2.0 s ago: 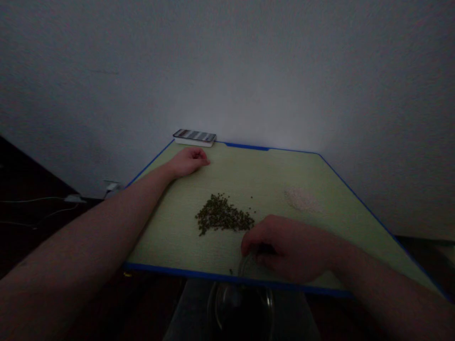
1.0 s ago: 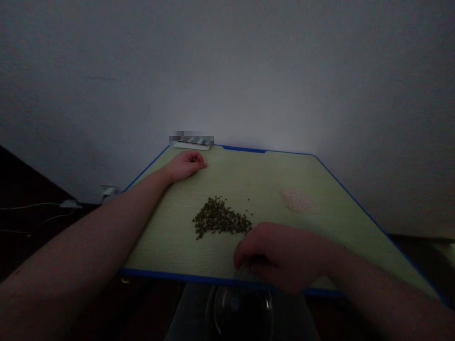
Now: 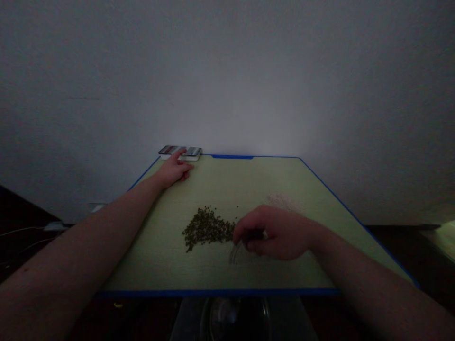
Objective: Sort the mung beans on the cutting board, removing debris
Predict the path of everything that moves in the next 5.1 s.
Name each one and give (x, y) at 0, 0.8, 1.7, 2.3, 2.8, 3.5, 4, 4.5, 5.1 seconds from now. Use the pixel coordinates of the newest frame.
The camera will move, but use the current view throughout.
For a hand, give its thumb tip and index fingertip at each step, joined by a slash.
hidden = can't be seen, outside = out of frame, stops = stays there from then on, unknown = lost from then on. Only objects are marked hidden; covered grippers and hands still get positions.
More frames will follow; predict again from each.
clear plastic scraper: (243, 251) (237, 199) (245, 212) (250, 210) (251, 223) (255, 229) (253, 229) (252, 237) (253, 232)
left hand: (194, 167)/(188, 151) (186, 177)/(182, 178) stops
right hand: (254, 247)/(235, 249) (241, 194)/(230, 190) (251, 207)/(239, 207) (256, 207)/(244, 206) (259, 219)/(245, 217) (264, 226)/(256, 227) (262, 225)/(252, 226) (260, 233)/(252, 233) (262, 228)/(255, 229)

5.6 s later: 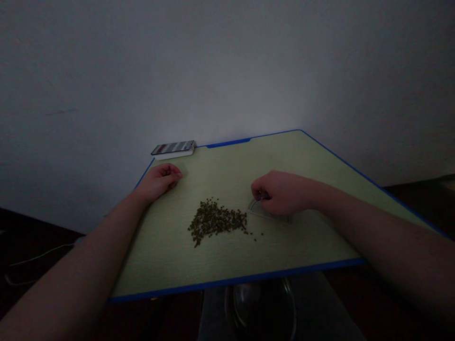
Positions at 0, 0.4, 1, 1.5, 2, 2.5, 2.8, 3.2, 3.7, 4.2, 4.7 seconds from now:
clear plastic scraper: (260, 207) (257, 211) (261, 200) (261, 202) (252, 203) (264, 186) (247, 194) (253, 206) (255, 215) stops
right hand: (267, 202)/(263, 204) (264, 205)/(259, 207) (266, 195)/(260, 196) (266, 199)/(261, 200) (254, 198)/(249, 197) (268, 181)/(260, 179) (252, 187)/(239, 188) (257, 198)/(244, 202) (259, 206)/(247, 210) (266, 213)/(254, 216) (261, 210)/(251, 213)

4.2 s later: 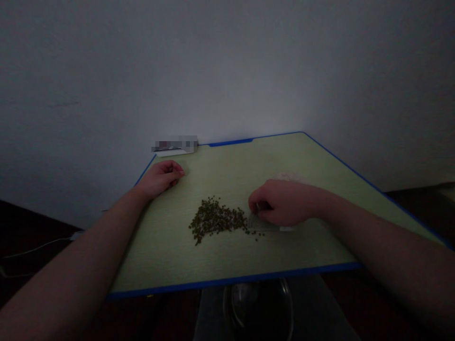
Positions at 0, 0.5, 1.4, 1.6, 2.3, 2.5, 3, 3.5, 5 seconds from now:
clear plastic scraper: (260, 221) (259, 218) (257, 217) (255, 220) (257, 260) (257, 261) (265, 261) (271, 227) (273, 199)
right hand: (268, 214)/(256, 217) (263, 210)/(252, 213) (264, 212)/(254, 215) (260, 214)/(249, 217) (267, 250)/(258, 256) (266, 253)/(254, 257) (273, 252)/(264, 255) (271, 219)/(263, 220) (274, 195)/(266, 194)

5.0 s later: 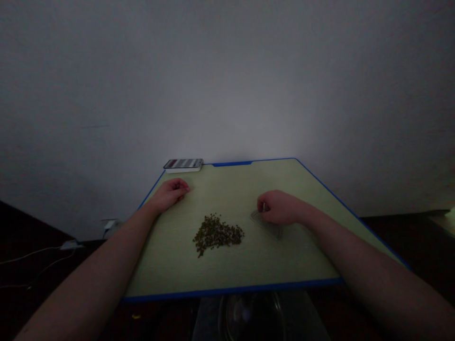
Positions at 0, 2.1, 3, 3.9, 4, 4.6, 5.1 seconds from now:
clear plastic scraper: (266, 219) (255, 216) (256, 226) (253, 231) (253, 230) (255, 232) (249, 246)
right hand: (266, 215)/(261, 214) (252, 213)/(246, 204) (263, 228)/(251, 215) (262, 232)/(249, 220) (263, 233)/(249, 221) (263, 238)/(249, 226) (260, 251)/(242, 238)

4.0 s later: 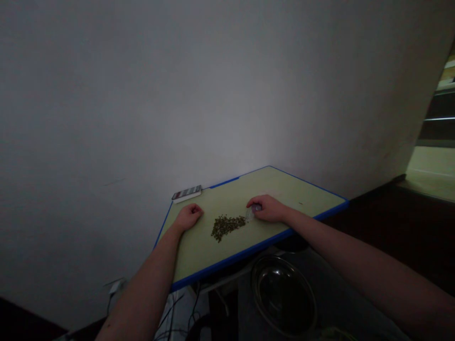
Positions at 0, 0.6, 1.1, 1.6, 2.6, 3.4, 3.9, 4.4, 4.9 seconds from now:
clear plastic scraper: (252, 213) (253, 214) (251, 222) (258, 232) (235, 210) (259, 211) (263, 209) (262, 212) (264, 205)
right hand: (258, 212)/(247, 208) (259, 215)/(248, 212) (259, 222)/(245, 219) (265, 231)/(251, 229) (241, 208)/(230, 207) (263, 209)/(253, 205) (270, 208)/(259, 204) (268, 210)/(258, 207) (269, 204)/(260, 200)

